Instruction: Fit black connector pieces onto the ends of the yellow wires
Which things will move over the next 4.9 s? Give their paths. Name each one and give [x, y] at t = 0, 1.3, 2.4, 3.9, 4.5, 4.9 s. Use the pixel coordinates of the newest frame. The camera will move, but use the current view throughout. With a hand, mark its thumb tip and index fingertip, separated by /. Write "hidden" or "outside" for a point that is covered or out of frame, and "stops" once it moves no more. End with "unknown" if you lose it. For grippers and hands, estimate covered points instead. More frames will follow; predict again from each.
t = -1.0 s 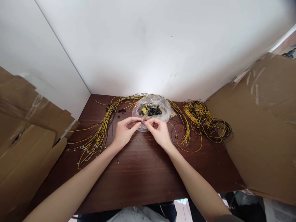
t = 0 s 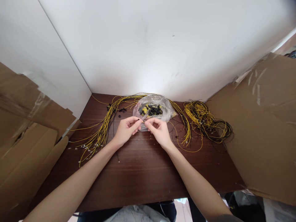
left hand: [143, 121]/[143, 123] [143, 124]/[142, 126] [143, 125]/[142, 126] [143, 125]/[143, 126] [142, 123]/[140, 119] [142, 123]/[139, 118]

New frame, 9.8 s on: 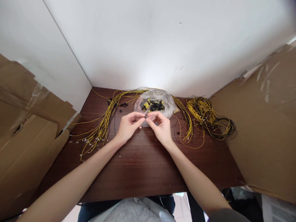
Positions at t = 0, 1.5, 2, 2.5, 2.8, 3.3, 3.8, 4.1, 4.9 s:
single yellow wire: [175, 126] [156, 129] [158, 130] [158, 127] [174, 123] stops

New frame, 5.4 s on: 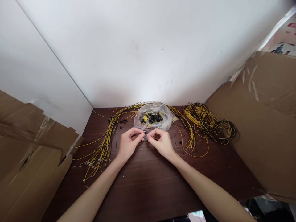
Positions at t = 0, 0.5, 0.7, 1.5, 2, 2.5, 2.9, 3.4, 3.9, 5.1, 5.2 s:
left hand: [145, 134]/[144, 134] [146, 137]/[145, 137] [147, 138]/[146, 138] [146, 138]/[146, 138] [148, 139]/[149, 139] [147, 138]/[149, 137] [148, 139]/[150, 139] [148, 139]/[148, 136] stops
right hand: [148, 137]/[148, 138] [149, 136]/[148, 138] [150, 136]/[149, 138] [150, 137]/[149, 138] [150, 136]/[149, 138] [150, 135]/[150, 132] [150, 136]/[153, 134] [150, 135]/[151, 136] stops

